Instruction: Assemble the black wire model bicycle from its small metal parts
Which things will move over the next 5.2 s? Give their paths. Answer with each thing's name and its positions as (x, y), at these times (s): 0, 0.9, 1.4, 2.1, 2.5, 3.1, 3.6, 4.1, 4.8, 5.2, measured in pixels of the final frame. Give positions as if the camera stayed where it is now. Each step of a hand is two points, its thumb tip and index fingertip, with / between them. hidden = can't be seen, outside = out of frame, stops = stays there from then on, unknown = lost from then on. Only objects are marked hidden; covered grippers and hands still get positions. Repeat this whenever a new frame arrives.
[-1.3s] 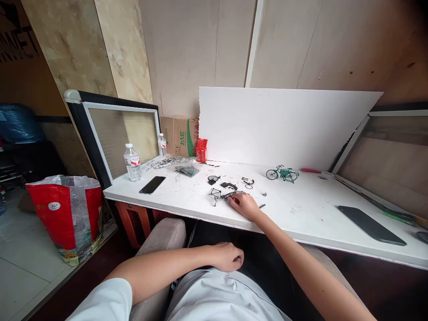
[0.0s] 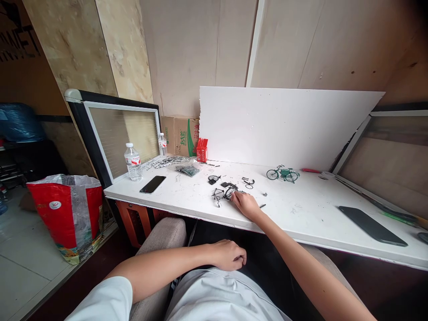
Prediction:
left hand: (241, 261)/(244, 265) (222, 202)/(222, 186) (222, 201)/(223, 196) (221, 199)/(222, 197) (223, 197)/(223, 193) (222, 198)/(223, 195) (222, 199)/(224, 194) (221, 199)/(225, 191) (221, 199)/(223, 194) (221, 200)/(224, 194)

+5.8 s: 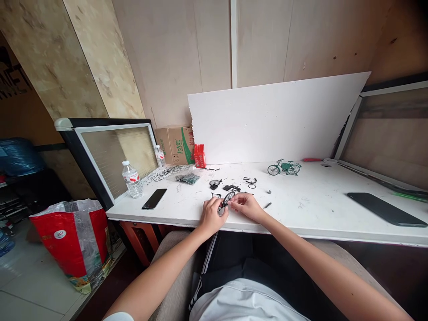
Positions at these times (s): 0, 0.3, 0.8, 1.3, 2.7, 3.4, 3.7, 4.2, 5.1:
left hand: (226, 207)/(225, 204) (225, 207)/(225, 203) (223, 205)/(225, 198) stops

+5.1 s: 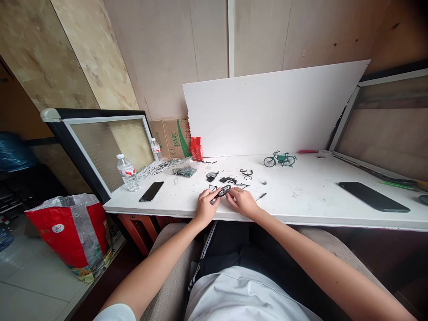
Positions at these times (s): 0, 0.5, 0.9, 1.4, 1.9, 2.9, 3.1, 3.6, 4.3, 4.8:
left hand: (218, 197)/(221, 187) (220, 197)/(222, 188) (220, 196)/(221, 188) (220, 197)/(222, 189) (221, 196)/(221, 188) (221, 198)/(222, 192) (221, 199)/(221, 194) (220, 199)/(221, 195) (221, 199)/(222, 197) (221, 198)/(223, 191)

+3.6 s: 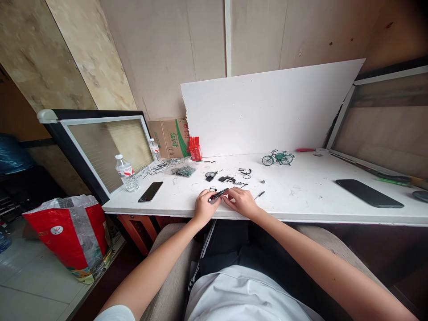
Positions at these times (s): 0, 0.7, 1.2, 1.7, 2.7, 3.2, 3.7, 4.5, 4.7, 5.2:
left hand: (219, 198)/(220, 194) (220, 198)/(221, 196) (220, 197)/(222, 190) (224, 195)/(224, 185) (224, 193)/(222, 188) (225, 192)/(225, 190) stops
right hand: (224, 197)/(226, 197) (225, 196)/(229, 201) (226, 194)/(228, 197) (226, 194)/(225, 193) (227, 192)/(226, 192) (228, 190)/(227, 191) (227, 190)/(229, 184) (229, 190)/(227, 189) (228, 190)/(227, 187) (228, 191)/(225, 191)

